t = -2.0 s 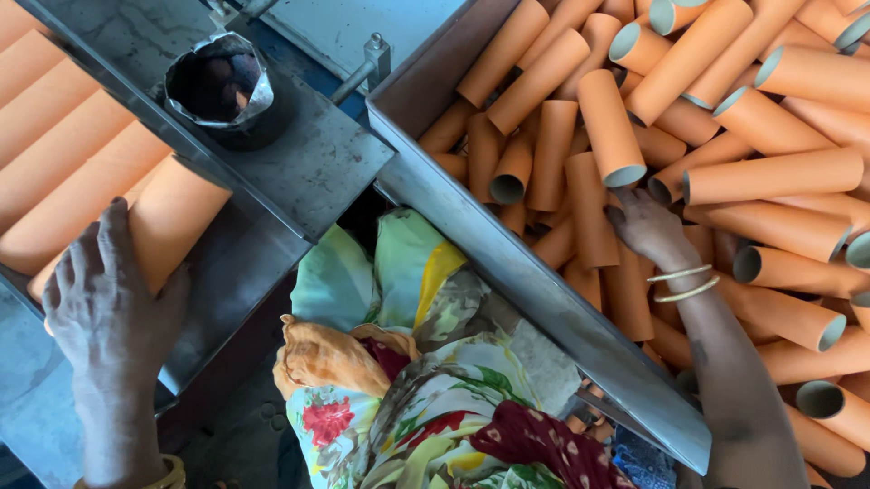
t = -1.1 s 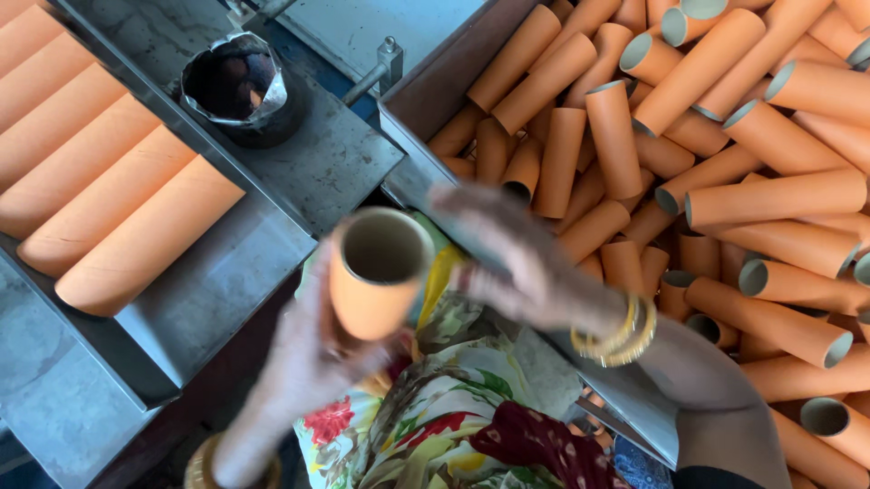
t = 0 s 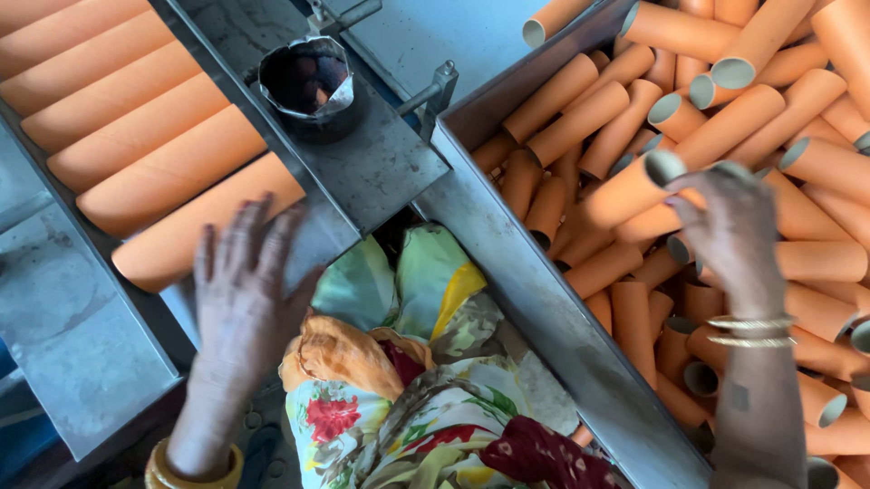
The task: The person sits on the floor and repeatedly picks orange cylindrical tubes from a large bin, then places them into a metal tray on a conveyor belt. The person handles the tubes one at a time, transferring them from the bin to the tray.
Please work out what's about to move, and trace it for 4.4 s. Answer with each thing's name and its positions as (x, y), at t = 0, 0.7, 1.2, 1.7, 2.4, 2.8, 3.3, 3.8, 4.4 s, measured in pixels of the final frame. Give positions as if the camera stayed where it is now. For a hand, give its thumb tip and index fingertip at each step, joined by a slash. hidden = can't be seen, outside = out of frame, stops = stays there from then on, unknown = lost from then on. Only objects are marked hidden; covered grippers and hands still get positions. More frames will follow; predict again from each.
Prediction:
orange cardboard tube: (207, 221) (236, 98) stops
orange cardboard tube: (632, 189) (291, 248) (245, 148) stops
orange cardboard tube: (666, 217) (519, 295) (474, 291) (276, 243) (257, 193) stops
orange cardboard tube: hidden (567, 207) (567, 207) (551, 210) (581, 166) (438, 272) (245, 230) (233, 234) (118, 103)
orange cardboard tube: hidden (606, 262) (606, 262) (606, 262) (606, 262) (606, 262) (606, 262) (594, 264) (466, 317)
left hand: (324, 276)/(295, 204) (295, 290)/(263, 206) (394, 365)/(372, 271) (279, 286)/(236, 216) (407, 310)/(406, 250) (389, 311)/(407, 234) (246, 275)/(212, 213) (238, 276)/(209, 225) (453, 361)/(442, 292)
right hand: (666, 200)/(677, 192) (491, 332)/(484, 306) (479, 347)/(451, 324) (542, 215)/(546, 183) (665, 185)/(642, 153) (588, 238)/(577, 199) (607, 249)/(638, 231) (591, 270)/(619, 249) (541, 351)/(571, 317)

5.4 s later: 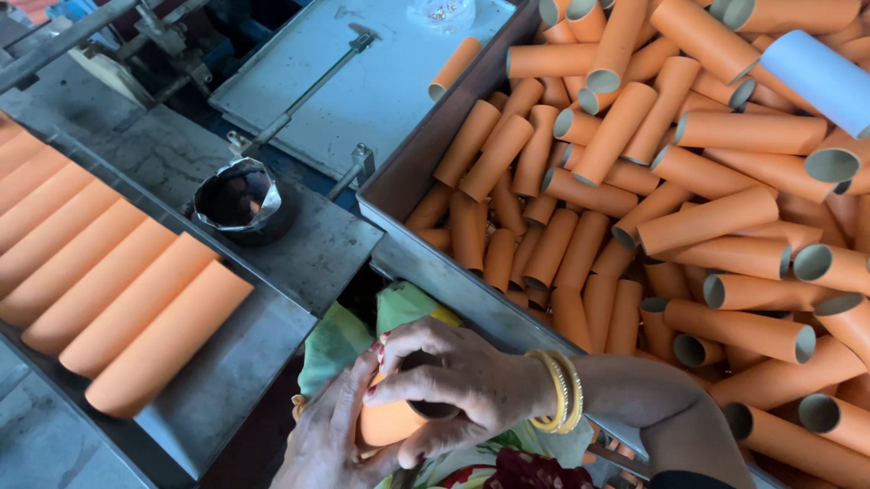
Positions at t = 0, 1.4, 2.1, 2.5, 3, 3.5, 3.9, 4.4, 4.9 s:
orange cardboard tube: (405, 405) (55, 246) stops
orange cardboard tube: hidden (135, 370) (196, 281) stops
orange cardboard tube: hidden (552, 279) (327, 339) (201, 332) (165, 329) (129, 312) stops
orange cardboard tube: hidden hidden hidden hidden (568, 147) (256, 330) (194, 341) (159, 340) (164, 223)
orange cardboard tube: hidden hidden hidden hidden hidden hidden hidden (523, 263) (541, 265)
left hand: (400, 443)/(369, 344) (243, 356)/(200, 310) (321, 385)/(272, 311) (224, 359)/(175, 302) (293, 350)/(245, 292) (276, 368)/(217, 305) (214, 365)/(168, 321) (211, 356)/(159, 314) (430, 414)/(414, 352)
right hand: (411, 456)/(377, 383) (565, 299)/(556, 237) (411, 317)/(402, 264) (560, 194)/(553, 177) (594, 184)/(614, 180) (505, 236)/(499, 196) (546, 247)/(533, 209) (544, 253)/(544, 245) (581, 318)/(578, 306)

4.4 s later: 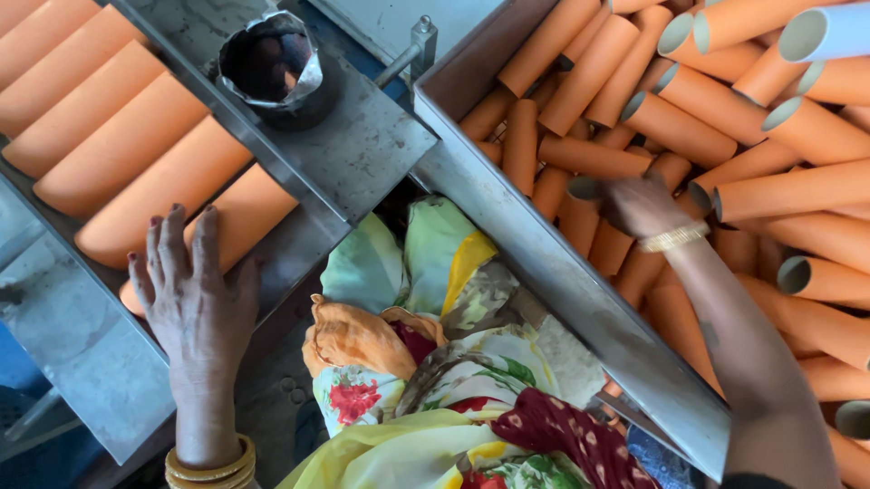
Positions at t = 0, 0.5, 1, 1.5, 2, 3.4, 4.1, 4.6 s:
orange cardboard tube: (211, 238) (227, 87) (227, 87) (227, 87) (227, 87) (227, 87) hidden hidden
orange cardboard tube: (580, 215) (608, 222) (240, 246) (241, 129) stops
orange cardboard tube: hidden hidden (490, 302) (433, 283) (254, 243) (270, 163) stops
orange cardboard tube: (594, 159) (594, 159) (594, 159) (594, 159) (593, 174) (261, 237) (314, 185) (314, 185)
orange cardboard tube: hidden hidden (539, 153) (539, 153) (539, 153) (555, 159) (378, 264) (248, 261)
left hand: (259, 262)/(211, 212) (478, 352)/(477, 287) (262, 276)/(215, 211) (406, 350)/(380, 260) (268, 273)/(224, 217) (280, 284)/(236, 227) (355, 308)/(332, 242) (254, 302)/(218, 256)
right hand: (607, 207)/(608, 198) (653, 279)/(653, 266) (501, 341)/(479, 325) (522, 249)/(512, 215) (614, 207)/(629, 162) (581, 146)/(573, 128) (697, 198)/(743, 149) (869, 251)/outside

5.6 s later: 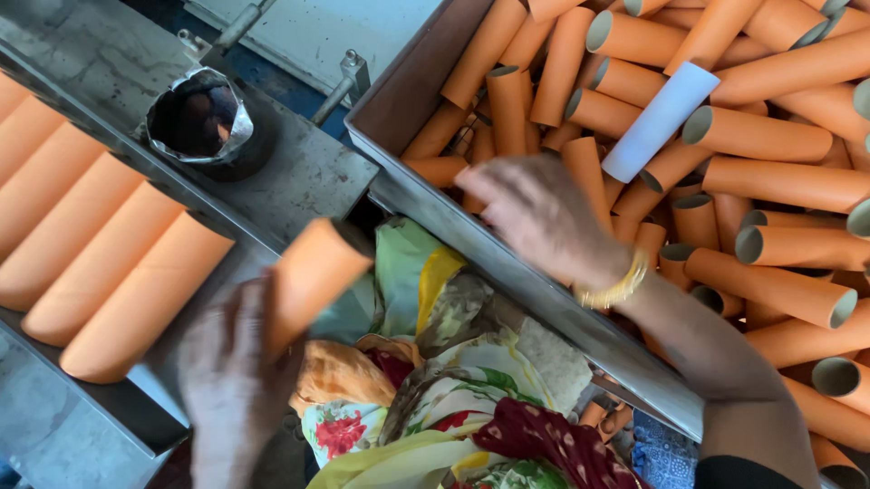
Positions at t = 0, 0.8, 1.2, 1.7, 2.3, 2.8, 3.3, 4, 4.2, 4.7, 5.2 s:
orange cardboard tube: (310, 283) (184, 287) (180, 297) (119, 280) (75, 251) stops
orange cardboard tube: hidden (561, 166) (556, 202) (543, 214) (155, 338) (155, 288) (148, 267) (111, 277) (67, 302) outside outside
orange cardboard tube: hidden hidden hidden hidden (512, 137) (557, 116) (564, 104) (574, 151) (607, 80) (288, 331) (51, 338)
pale blue cardboard tube: (661, 122) (661, 122) (661, 122) (661, 122) (661, 122) (661, 122) (566, 160) (575, 195) (590, 150) (315, 422) (306, 352)
left hand: (304, 338)/(261, 272) (192, 327)/(128, 294) (183, 337)/(120, 304) (184, 335)/(121, 308) (279, 364)/(180, 347) (171, 321)/(100, 283) (168, 306)/(104, 279) (175, 300)/(115, 267) (176, 313)/(113, 282) (317, 371)/(244, 294) (230, 343)/(151, 291)
right hand: (502, 213)/(477, 187) (593, 179)/(587, 157) (559, 156)/(545, 151) (556, 184)/(535, 174) (374, 350)/(370, 348) (573, 98)/(591, 34) (588, 133)/(605, 102) (606, 153)/(606, 141) (642, 111)/(648, 104) (423, 290)/(420, 280) (426, 283)/(411, 281)

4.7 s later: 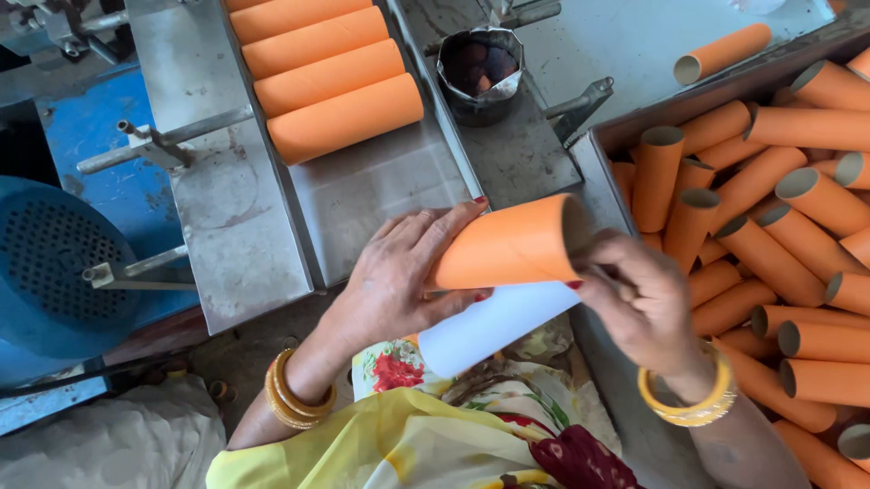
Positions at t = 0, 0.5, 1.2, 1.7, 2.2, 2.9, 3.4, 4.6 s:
orange cardboard tube: (500, 244) (347, 154) (311, 103) stops
pale blue cardboard tube: (496, 323) (514, 269) (347, 177) (350, 159) (258, 47) stops
orange cardboard tube: hidden hidden hidden (671, 199) (545, 160) (273, 74) stops
orange cardboard tube: hidden hidden hidden hidden hidden (501, 281) (323, 193) (285, 106)
left hand: (467, 297)/(463, 202) (401, 239)/(383, 165) (348, 215)/(330, 146) (347, 195)/(326, 144) (451, 265)/(434, 187) (433, 289)/(433, 203) (349, 227)/(333, 148) (414, 278)/(431, 202)
right hand: (588, 276)/(590, 267) (593, 273)/(584, 264) (664, 203)/(683, 150) (665, 214)/(683, 172) unknown

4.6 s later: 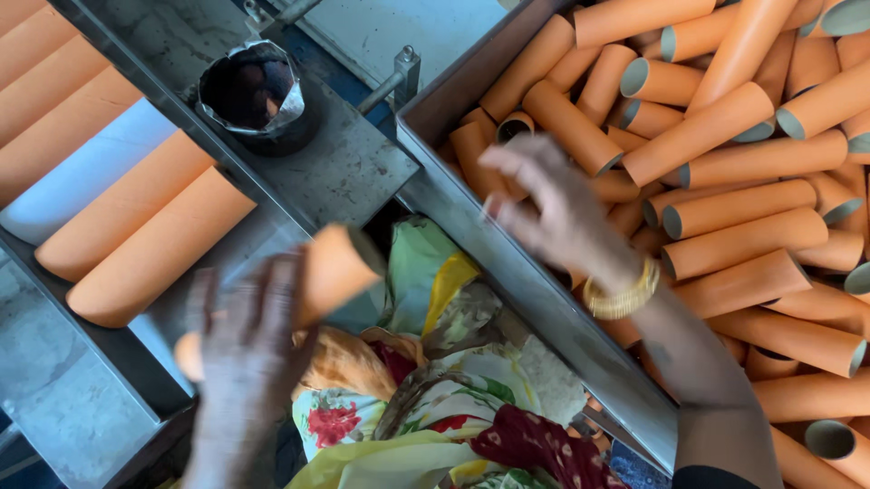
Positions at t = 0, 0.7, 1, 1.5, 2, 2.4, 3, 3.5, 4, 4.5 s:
orange cardboard tube: (292, 296) (185, 262) (131, 225) stops
orange cardboard tube: (572, 126) (613, 79) (401, 319) (203, 282) (188, 277) (164, 241) stops
orange cardboard tube: hidden hidden hidden hidden (569, 173) (289, 342) (119, 367) outside stops
orange cardboard tube: hidden hidden hidden hidden hidden hidden (551, 151) (394, 325) (241, 282) (225, 293)
left hand: (320, 329)/(297, 254) (263, 299)/(206, 239) (370, 337)/(362, 282) (237, 307)/(192, 245) (287, 301)/(240, 240) (376, 341)/(361, 264) (258, 316)/(209, 268) (363, 385)/(332, 338) (244, 318)/(208, 273) (229, 320)/(187, 291)
right hand: (490, 212)/(492, 161) (618, 113)/(650, 65) (456, 354)/(455, 275) (534, 183)/(558, 164) (686, 146)/(670, 120) (515, 230)/(483, 207) (546, 168)/(552, 135) (450, 342)/(442, 263) (596, 211)/(594, 177) (626, 220)/(621, 201)

